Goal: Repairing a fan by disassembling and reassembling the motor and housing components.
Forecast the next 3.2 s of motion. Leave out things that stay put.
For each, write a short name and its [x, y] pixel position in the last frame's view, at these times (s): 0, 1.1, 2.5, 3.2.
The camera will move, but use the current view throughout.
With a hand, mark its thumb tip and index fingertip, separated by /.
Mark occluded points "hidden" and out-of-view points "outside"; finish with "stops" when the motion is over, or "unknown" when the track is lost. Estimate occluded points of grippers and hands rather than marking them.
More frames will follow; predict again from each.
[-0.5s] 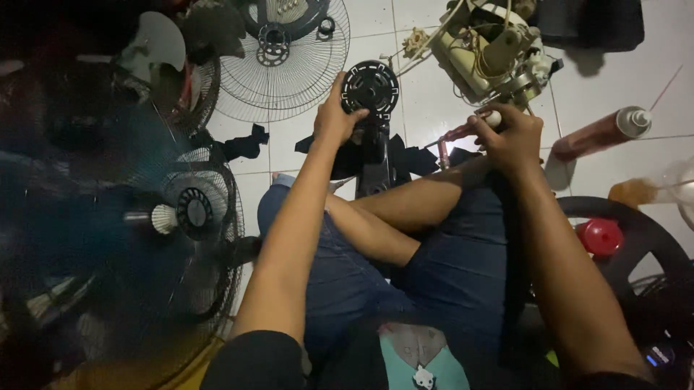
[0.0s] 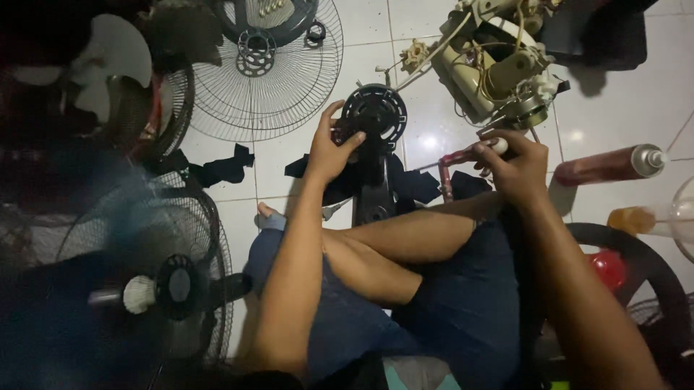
black round fan motor housing: [374, 116] [378, 114] [348, 102] [376, 106]
red and white screwdriver: [468, 154] [371, 143] [345, 136] hidden
left hand: [362, 135]/[341, 100] [350, 123]/[349, 108] [345, 156]/[345, 143] [347, 107]/[360, 94]
right hand: [469, 149]/[477, 138] [373, 163]/[382, 149] [344, 187]/[356, 158] [385, 167]/[335, 136]

